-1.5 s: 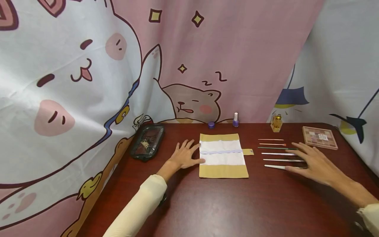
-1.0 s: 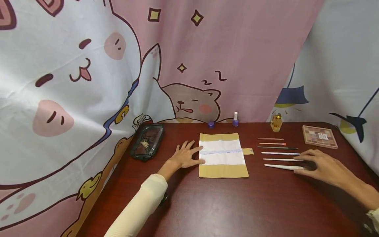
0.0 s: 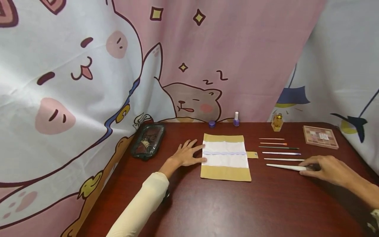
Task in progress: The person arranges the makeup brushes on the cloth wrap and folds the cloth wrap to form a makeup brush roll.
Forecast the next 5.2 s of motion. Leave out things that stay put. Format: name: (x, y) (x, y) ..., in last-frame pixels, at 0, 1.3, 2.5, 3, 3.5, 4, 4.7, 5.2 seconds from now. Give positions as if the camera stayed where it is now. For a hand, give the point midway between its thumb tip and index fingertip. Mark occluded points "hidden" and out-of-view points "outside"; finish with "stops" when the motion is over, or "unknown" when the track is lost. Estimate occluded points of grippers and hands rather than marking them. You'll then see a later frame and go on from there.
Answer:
large white powder brush: (290, 167) (272, 151) (226, 140) (214, 137) (210, 138) (208, 145) (208, 158) (208, 157)
right hand: (305, 171) (279, 139) (229, 128) (217, 125) (214, 126) (212, 133) (212, 146) (217, 145)

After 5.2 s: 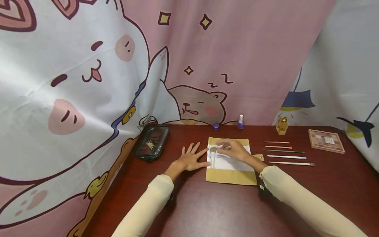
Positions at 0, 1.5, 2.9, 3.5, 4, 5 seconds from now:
slim white brush with gray bristles: (291, 163) (291, 163) (293, 161) (295, 153) (287, 150) (253, 144)
right hand: (222, 148) (296, 153) (314, 162) (310, 140) (298, 132) (258, 126)

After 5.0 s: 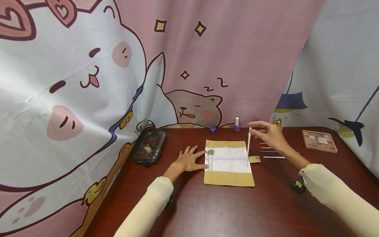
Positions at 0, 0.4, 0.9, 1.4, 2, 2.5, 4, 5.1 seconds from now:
slim white brush with gray bristles: (249, 145) (234, 141) (224, 140) (219, 142) (217, 155) (218, 159) stops
right hand: (254, 128) (240, 127) (229, 126) (223, 130) (221, 141) (222, 149) (238, 148) (271, 148)

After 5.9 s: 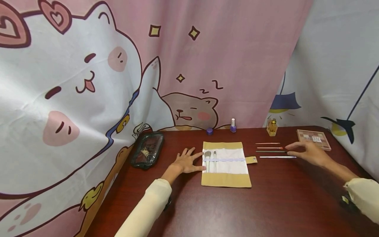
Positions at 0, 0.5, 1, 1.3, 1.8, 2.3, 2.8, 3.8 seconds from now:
slim white brush with purple tip: (278, 157) (278, 157) (278, 156) (280, 154) (280, 152) (268, 146) (252, 144) (227, 143)
right hand: (292, 152) (297, 157) (298, 157) (300, 152) (293, 139) (274, 130) (256, 130) (232, 128)

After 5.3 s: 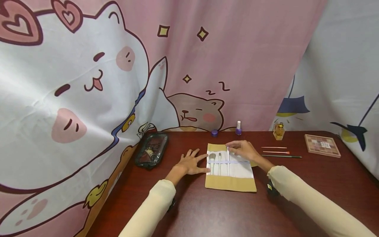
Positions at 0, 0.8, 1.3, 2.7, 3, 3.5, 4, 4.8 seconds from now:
right hand: (232, 148) (231, 156) (232, 158) (261, 151) (274, 150) (295, 153) (301, 157) (304, 156)

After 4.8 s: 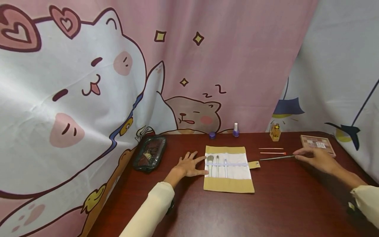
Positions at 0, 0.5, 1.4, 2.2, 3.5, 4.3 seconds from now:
thin dark green brush: (278, 158) (277, 154) (261, 150) (241, 147) (231, 152) (231, 165)
right hand: (300, 156) (295, 144) (268, 133) (247, 132) (236, 138) (235, 152)

